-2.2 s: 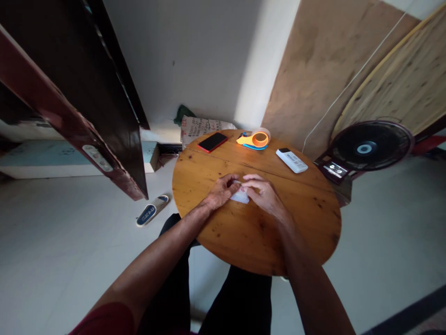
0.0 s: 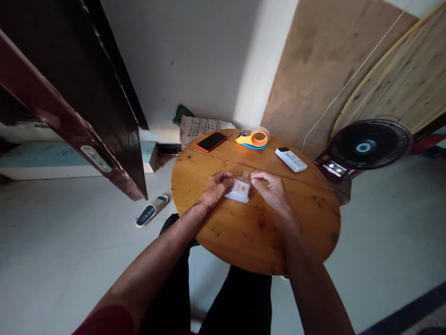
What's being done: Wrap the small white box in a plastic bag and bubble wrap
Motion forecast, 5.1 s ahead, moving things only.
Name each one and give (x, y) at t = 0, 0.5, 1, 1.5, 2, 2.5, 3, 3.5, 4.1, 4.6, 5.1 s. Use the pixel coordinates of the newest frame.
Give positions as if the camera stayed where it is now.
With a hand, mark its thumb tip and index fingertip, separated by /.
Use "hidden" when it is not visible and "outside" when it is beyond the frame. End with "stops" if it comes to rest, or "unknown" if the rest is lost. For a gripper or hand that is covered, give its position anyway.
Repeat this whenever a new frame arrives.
pink bubble wrap sheet: (238, 191) (239, 190) (239, 191) (243, 193) (246, 190) (251, 187) (250, 188) (253, 186) (249, 189) stops
small white box with red logo: (240, 189) (240, 189) (240, 190) (243, 193) (246, 192) (247, 195) (247, 198) (248, 198) (246, 196) stops
left hand: (235, 181)/(233, 177) (237, 181)/(234, 178) (239, 183)/(236, 179) (245, 190)/(243, 179) (246, 193)/(245, 177) (245, 197)/(249, 185) (243, 197)/(244, 191) (250, 196)/(247, 189) (240, 188)/(238, 187) (230, 184)/(231, 177) (225, 183)/(226, 177)
right hand: (254, 180)/(251, 180) (252, 181)/(250, 179) (248, 181)/(245, 177) (249, 181)/(246, 178) (254, 178)/(252, 174) (265, 171)/(264, 168) (258, 182)/(258, 169) (264, 175)/(266, 164) (252, 185)/(252, 184) (262, 179)/(259, 182) (267, 180)/(263, 181)

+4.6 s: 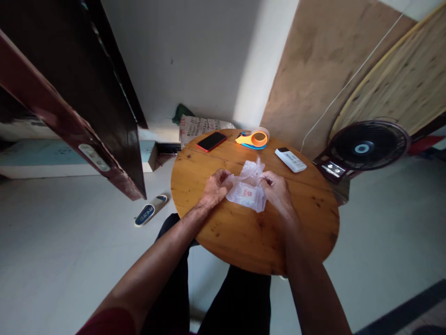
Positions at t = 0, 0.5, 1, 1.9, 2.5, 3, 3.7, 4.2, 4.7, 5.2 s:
pink bubble wrap sheet: (247, 188) (247, 187) (247, 187) (248, 188) (245, 188) (244, 189) (243, 189) (241, 188) (239, 197) (243, 202)
left hand: (230, 184)/(230, 177) (225, 183)/(226, 177) (226, 181)/(226, 178) (237, 185)/(238, 188) (234, 179)/(234, 177) (233, 179)/(231, 185) (234, 180)/(230, 188) (228, 184)/(233, 181) stops
right hand: (261, 179)/(259, 182) (266, 180)/(263, 181) (271, 182)/(268, 182) (262, 179)/(255, 180) (250, 187)/(248, 192) (246, 191)/(244, 188) (246, 191)/(243, 192) (241, 206)/(237, 211) (238, 230)/(229, 233) (256, 211)/(256, 216)

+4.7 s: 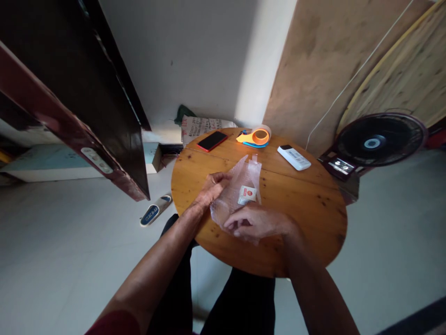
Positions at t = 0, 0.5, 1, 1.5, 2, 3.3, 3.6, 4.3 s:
small white box with red logo: (247, 195) (247, 195) (247, 195) (247, 195) (247, 195) hidden (292, 196) (292, 196)
left hand: (227, 184)/(233, 180) (229, 189)/(233, 179) (226, 187)/(227, 181) (234, 191)/(236, 181) (236, 189)/(232, 178) (240, 192)/(231, 180) (242, 196)/(231, 180) (243, 197)/(231, 180)
right hand: (237, 231)/(229, 234) (257, 212)/(257, 216) (264, 190)/(263, 192) (266, 183)/(265, 175) (270, 186)/(268, 183) unknown

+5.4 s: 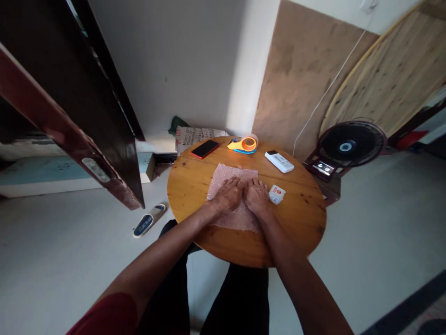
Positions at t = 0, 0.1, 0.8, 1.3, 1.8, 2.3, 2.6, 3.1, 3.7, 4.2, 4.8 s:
left hand: (239, 192)/(242, 184) (242, 194)/(241, 186) (237, 192)/(234, 182) (231, 185)/(229, 172) (240, 193)/(233, 180) (240, 194)/(234, 180) (239, 193)/(234, 180) (241, 185)/(245, 179) (238, 183)/(231, 173) (236, 179)/(230, 167) (242, 189)/(237, 177)
right hand: (246, 186)/(248, 185) (248, 186)/(249, 185) (245, 185)/(248, 177) (245, 184)/(250, 176) (247, 185)/(252, 176) (240, 183)/(240, 174) (240, 183)/(242, 174) (246, 182)/(246, 175) (246, 183)/(250, 176) (246, 183)/(251, 175) (249, 185)/(246, 176)

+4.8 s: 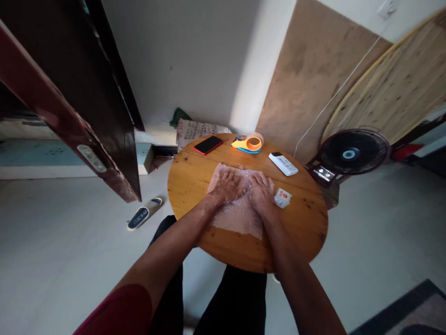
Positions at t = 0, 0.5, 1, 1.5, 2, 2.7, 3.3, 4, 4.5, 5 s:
left hand: (246, 190)/(240, 177) (244, 189)/(239, 177) (228, 176)/(223, 166) (243, 188)/(240, 179) (242, 189)/(239, 179) (236, 182)/(232, 176) (241, 186)/(240, 182) (240, 185)/(238, 183) (241, 187)/(239, 182) (235, 195)/(236, 185)
right hand: (253, 186)/(249, 176) (249, 186)/(248, 178) (250, 185)/(252, 178) (252, 186)/(249, 179) (248, 186)/(246, 179) (242, 189)/(242, 178) (246, 187)/(247, 178) (247, 188)/(245, 183) (245, 188)/(242, 182) (247, 189)/(244, 187)

